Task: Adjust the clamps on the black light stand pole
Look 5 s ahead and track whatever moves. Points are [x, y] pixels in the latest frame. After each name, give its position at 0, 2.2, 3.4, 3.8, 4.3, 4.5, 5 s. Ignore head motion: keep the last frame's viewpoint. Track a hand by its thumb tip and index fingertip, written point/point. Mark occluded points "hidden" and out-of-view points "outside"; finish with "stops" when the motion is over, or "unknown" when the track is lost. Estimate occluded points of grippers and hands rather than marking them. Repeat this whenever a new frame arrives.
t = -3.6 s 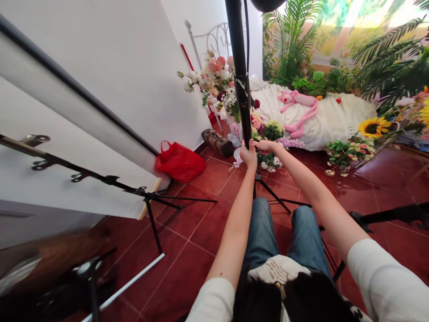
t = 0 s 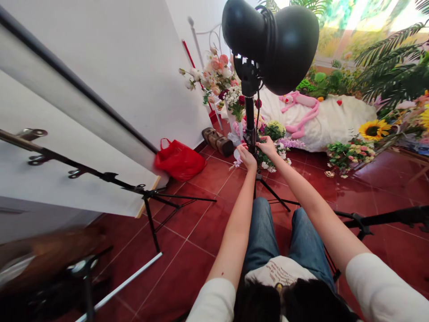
black light stand with dome lamp: [251, 130] [249, 132] [258, 159] stops
black light stand with ZHEYU studio light: [409, 216] [409, 216] outside outside outside outside outside
right hand: [254, 142]/[260, 139] [255, 143]/[262, 144] [422, 233]/[428, 230] outside outside outside outside

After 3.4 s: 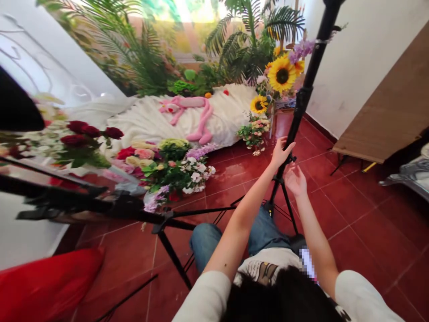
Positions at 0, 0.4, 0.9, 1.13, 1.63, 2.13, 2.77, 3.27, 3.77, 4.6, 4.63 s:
black light stand with ZHEYU studio light: [302, 100] [303, 101] [302, 101] [302, 102] [296, 121] [293, 134] stops
left hand: [293, 143]/[288, 140] [299, 138]/[292, 146] [298, 139]/[292, 146] [299, 140]/[292, 146] [295, 148]/[293, 146] [296, 149]/[292, 147] stops
right hand: [294, 166]/[293, 162] [294, 158]/[300, 157] [300, 160]/[294, 160] [292, 135]/[302, 122] [286, 126]/[299, 116] [282, 145]/[289, 135] [291, 163]/[295, 157] [293, 156]/[294, 159] [296, 156]/[293, 165] [292, 157]/[291, 156] [292, 159]/[291, 158]

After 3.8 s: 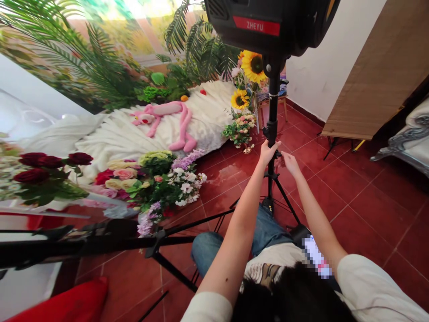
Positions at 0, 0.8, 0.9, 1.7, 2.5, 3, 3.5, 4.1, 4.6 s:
black light stand with dome lamp: [107, 241] [107, 241] [107, 241] [107, 241] [107, 241] [52, 228] [59, 216] [61, 217] [63, 218]
black light stand with ZHEYU studio light: [272, 129] [271, 129] [271, 129] [268, 123] [264, 153] stops
right hand: [280, 149]/[279, 159] [277, 151]/[276, 150] [277, 153]/[276, 152] [267, 145]/[270, 150] [256, 153]/[251, 156] [137, 210]/[146, 211] [73, 225]/[111, 219] [63, 233]/[89, 227] [90, 228]/[88, 223]

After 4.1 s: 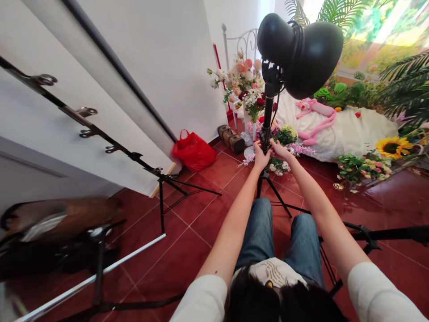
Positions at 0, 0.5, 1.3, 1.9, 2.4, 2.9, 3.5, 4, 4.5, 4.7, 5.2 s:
black light stand with dome lamp: [265, 132] [265, 134] [265, 130] [269, 100] stops
right hand: [266, 141]/[271, 147] [271, 148]/[273, 146] [260, 143]/[263, 141] [264, 118]/[263, 112] [273, 157]/[274, 146] [269, 149]/[266, 141] [267, 141]/[271, 139] [265, 142]/[267, 143] [271, 142]/[272, 144] [269, 141]/[275, 143] [273, 156]/[276, 155]

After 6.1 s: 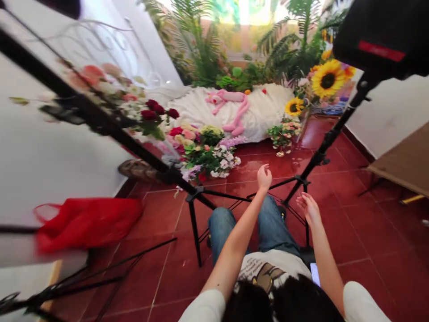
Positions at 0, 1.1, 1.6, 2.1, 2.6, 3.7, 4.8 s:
black light stand with ZHEYU studio light: [326, 143] [330, 137] [329, 137] [330, 137] [328, 138] [349, 106] [347, 110]
left hand: [267, 170]/[268, 165] [331, 147]/[327, 144] [331, 147]/[328, 143] [333, 147]/[328, 143] [331, 149]/[326, 145] [333, 146]/[327, 148] [332, 147]/[327, 148]
right hand: [302, 196]/[303, 194] [329, 162]/[324, 164] [327, 158]/[331, 165] [325, 156]/[324, 165] [336, 155]/[340, 150] unknown

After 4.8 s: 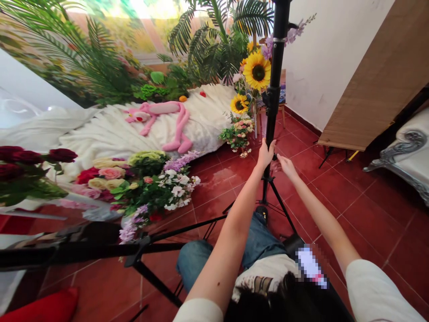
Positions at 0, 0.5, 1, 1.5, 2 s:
left hand: [275, 140]/[272, 141] [275, 140]/[272, 142] [276, 140]/[272, 143] [276, 140]/[274, 143] [264, 171]/[263, 171]

